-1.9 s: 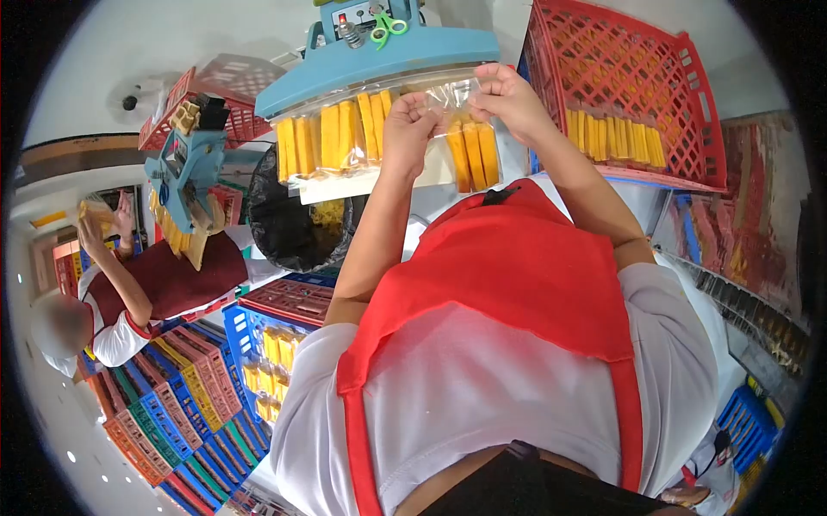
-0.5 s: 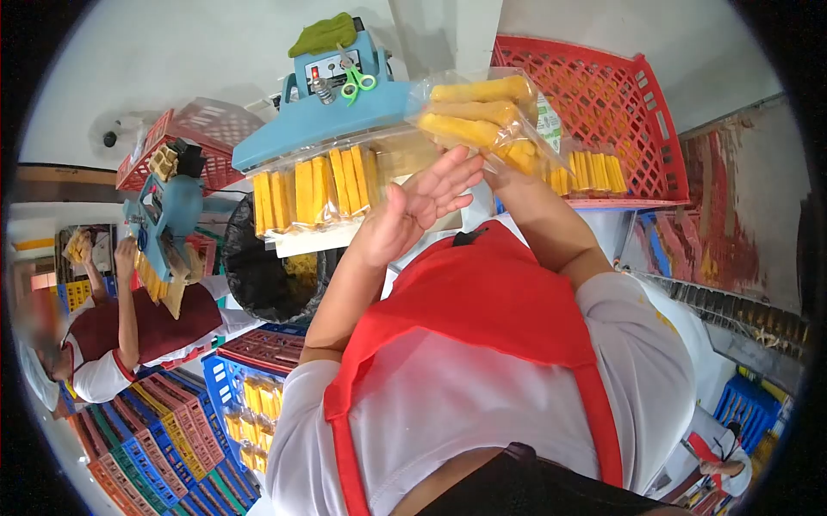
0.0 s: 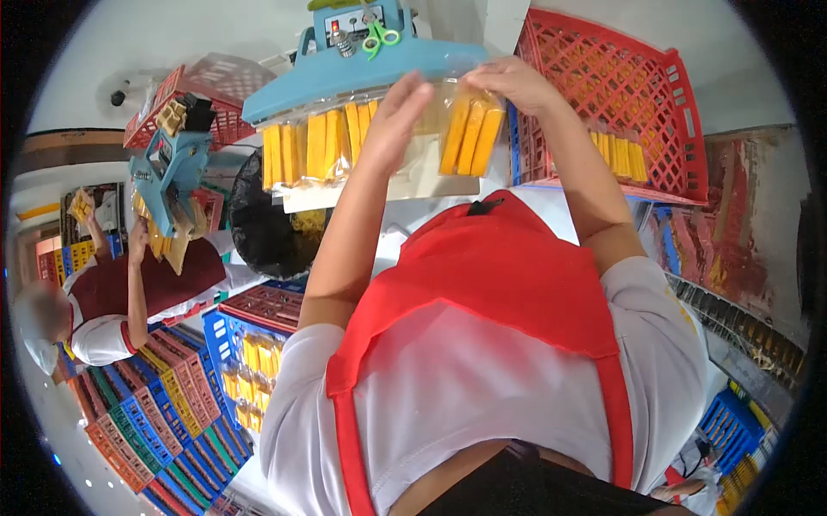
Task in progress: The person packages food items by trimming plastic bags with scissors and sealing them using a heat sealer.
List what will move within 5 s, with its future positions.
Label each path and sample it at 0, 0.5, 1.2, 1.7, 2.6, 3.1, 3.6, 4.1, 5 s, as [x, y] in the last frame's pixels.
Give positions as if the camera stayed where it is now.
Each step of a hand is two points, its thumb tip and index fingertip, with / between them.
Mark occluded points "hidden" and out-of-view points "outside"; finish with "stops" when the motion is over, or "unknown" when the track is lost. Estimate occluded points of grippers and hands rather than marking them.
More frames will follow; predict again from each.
clear bag of yellow sticks: [470, 129] [453, 168] [449, 132] [445, 129] [424, 127] stops
clear bag of yellow sticks: hidden hidden hidden hidden [307, 366] [307, 366] [274, 371] [164, 240] [213, 160]
left hand: [419, 87]/[429, 83] [431, 123]/[427, 123] [439, 98]/[434, 95] [435, 106]/[411, 94] [297, 315]/[298, 314] [286, 373]/[300, 368] [276, 389]/[276, 383] [157, 295]/[147, 288] [220, 188]/[141, 222]
right hand: [472, 80]/[464, 81] [460, 123]/[457, 126] [463, 90]/[461, 92] [442, 113]/[446, 96] [413, 109]/[418, 108] [303, 128]/[313, 107] [264, 206]/[266, 194] [174, 239]/[174, 235] [197, 152]/[183, 157]

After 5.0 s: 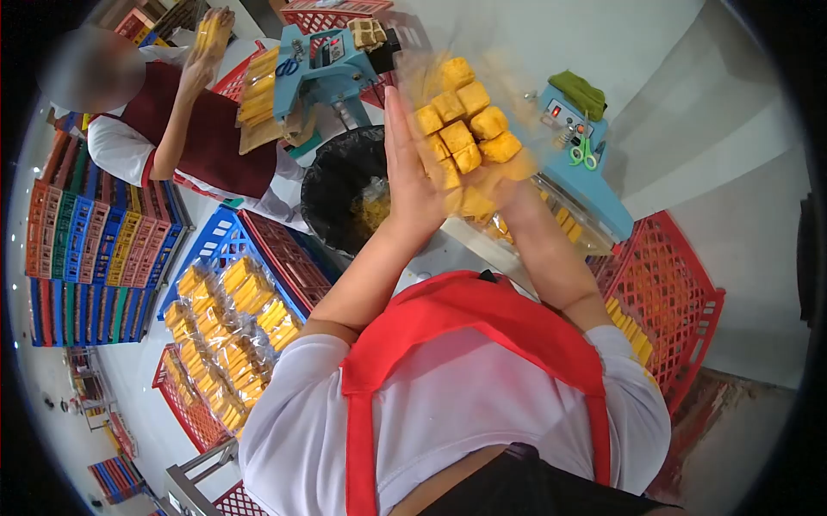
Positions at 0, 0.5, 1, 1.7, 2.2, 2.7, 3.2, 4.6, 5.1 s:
clear bag of yellow sticks: [463, 129] [445, 113] [421, 103] [371, 100] [336, 94] [294, 109] [265, 126] [279, 122] [267, 126]
green-handled scissors: [583, 151] [583, 151] [583, 151] [583, 151] [583, 151] [580, 151] [493, 170] [381, 176] [354, 166]
left hand: [476, 164]/[387, 100] [438, 149]/[372, 78] [407, 138]/[384, 66] [334, 102]/[370, 80] [277, 102]/[308, 67] [244, 120]/[265, 87] [218, 141]/[235, 104] [225, 139]/[245, 104] [213, 138]/[231, 108]
right hand: [490, 121]/[455, 101] [446, 119]/[424, 97] [462, 86]/[469, 37] [401, 117]/[395, 109] [586, 130]/[592, 123] [580, 145]/[584, 132] [510, 174]/[486, 130] [409, 188]/[390, 152] [386, 175]/[362, 142]

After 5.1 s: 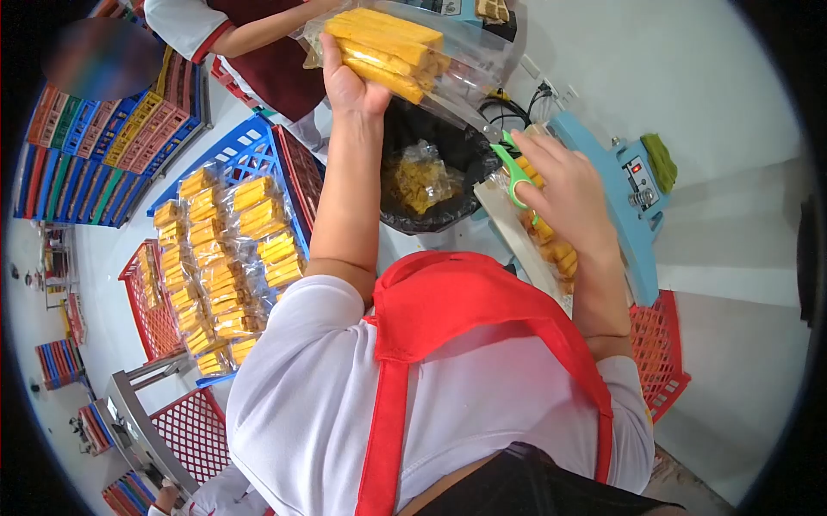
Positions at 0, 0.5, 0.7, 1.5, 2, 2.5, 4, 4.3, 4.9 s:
clear bag of yellow sticks: [390, 54] [350, 59] [341, 58] [294, 77] [325, 69] [384, 60] [549, 152] [544, 121] [524, 91]
green-handled scissors: [508, 161] [463, 142] [449, 133] [398, 99] [420, 95] [524, 125] [651, 219] stops
left hand: [321, 38]/[355, 13] [287, 50]/[317, 26] [279, 49]/[309, 26] [240, 91]/[257, 62] [268, 79]/[290, 48] [323, 59]/[348, 33] [511, 134]/[560, 147] [501, 158]/[544, 171] [545, 168]/[469, 62]
right hand: [529, 185]/[521, 138] [493, 163]/[477, 122] [479, 160]/[462, 122] [438, 119]/[428, 99] [453, 124]/[453, 119] [540, 157]/[539, 144] [569, 138]/[541, 117] [557, 128]/[530, 110] [566, 121]/[542, 109]

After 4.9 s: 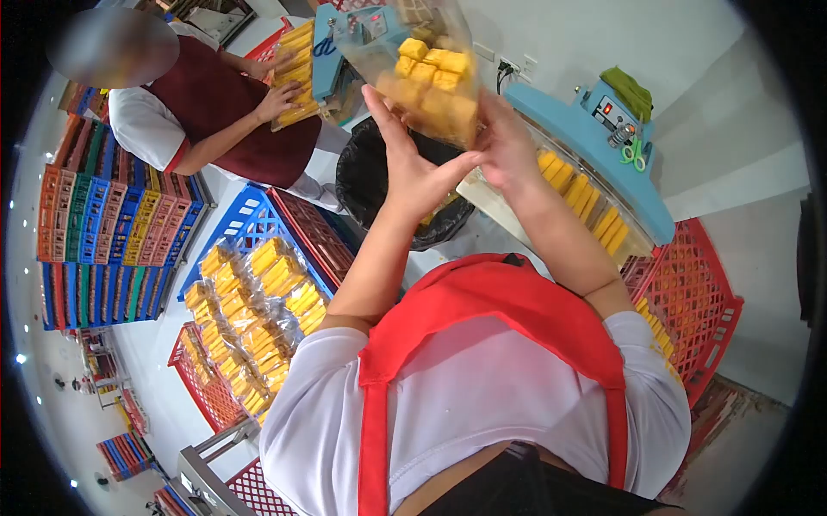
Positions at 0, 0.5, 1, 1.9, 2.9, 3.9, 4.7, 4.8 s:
clear bag of yellow sticks: [429, 85] [401, 114] [408, 104] [460, 94] [446, 148] [428, 148] [394, 129] [400, 118]
left hand: [474, 146]/[364, 85] [399, 140]/[393, 88] [381, 123]/[384, 88] [416, 146]/[386, 79] [390, 181]/[377, 97] [381, 181]/[368, 95] [335, 134]/[349, 100] [339, 126]/[363, 101]
right hand: [485, 92]/[462, 91] [479, 117]/[440, 123] [467, 137]/[446, 116] [451, 136]/[454, 90] [529, 156]/[522, 111] [518, 182]/[506, 150] [504, 116]/[490, 88] [473, 103]/[459, 76]

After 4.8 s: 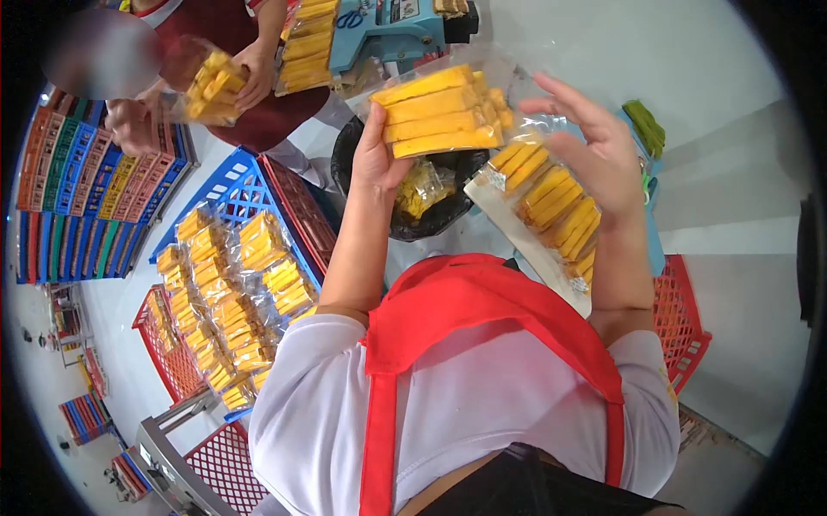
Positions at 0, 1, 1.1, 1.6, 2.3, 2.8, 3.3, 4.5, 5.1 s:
clear bag of yellow sticks: [439, 111] [475, 108] [460, 111] [422, 98] [449, 56] [452, 72] [455, 73] [469, 53] [437, 73]
left hand: [375, 105]/[401, 83] [478, 117]/[462, 74] [463, 107]/[477, 91] [380, 105]/[423, 72] [411, 68]/[418, 28] [435, 79]/[407, 26] [497, 132]/[361, 41] [444, 68]/[403, 26] [398, 78]/[409, 46]
right hand: [547, 124]/[536, 92] [535, 71]/[548, 22] [476, 119]/[487, 64] [476, 81]/[470, 49] [519, 78]/[478, 66] [517, 94]/[479, 78] [538, 94]/[498, 82] [542, 85]/[495, 71] [538, 98]/[491, 77]

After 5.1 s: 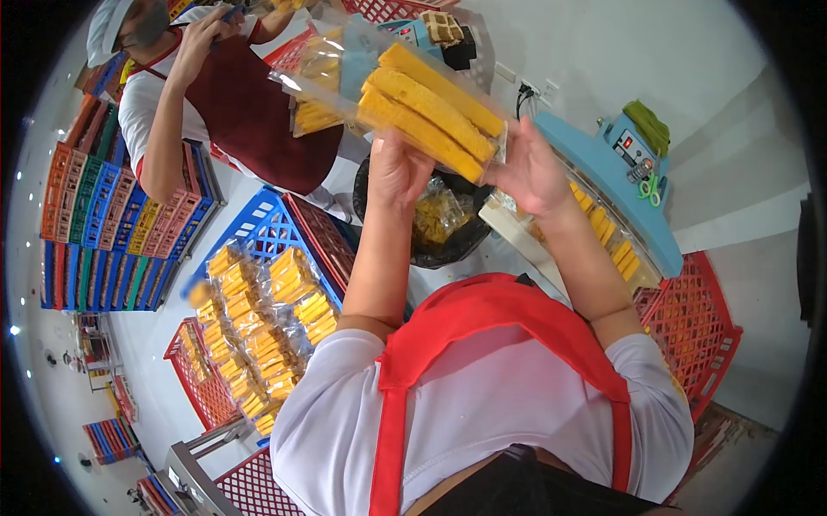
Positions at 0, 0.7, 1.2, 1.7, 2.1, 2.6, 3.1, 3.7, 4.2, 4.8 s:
clear bag of yellow sticks: [429, 111] [490, 169] [457, 163] [499, 145] [610, 194] [610, 210] [611, 211] [645, 225] [699, 255] [710, 258]
left hand: [394, 121]/[403, 88] [436, 140]/[483, 126] [426, 140]/[468, 131] [469, 148]/[487, 97] [598, 187]/[598, 141] [615, 215]/[601, 165] [607, 190]/[607, 176] [661, 189]/[665, 184] [726, 225]/[722, 200] [725, 227]/[731, 230]
right hand: [522, 121]/[479, 107] [485, 78]/[460, 62] [443, 99]/[425, 112] [534, 160]/[535, 117] [610, 218]/[629, 176] [615, 214]/[632, 194] [635, 204]/[633, 193] [678, 212]/[675, 207] [732, 250]/[742, 232] [739, 249]/[747, 236]

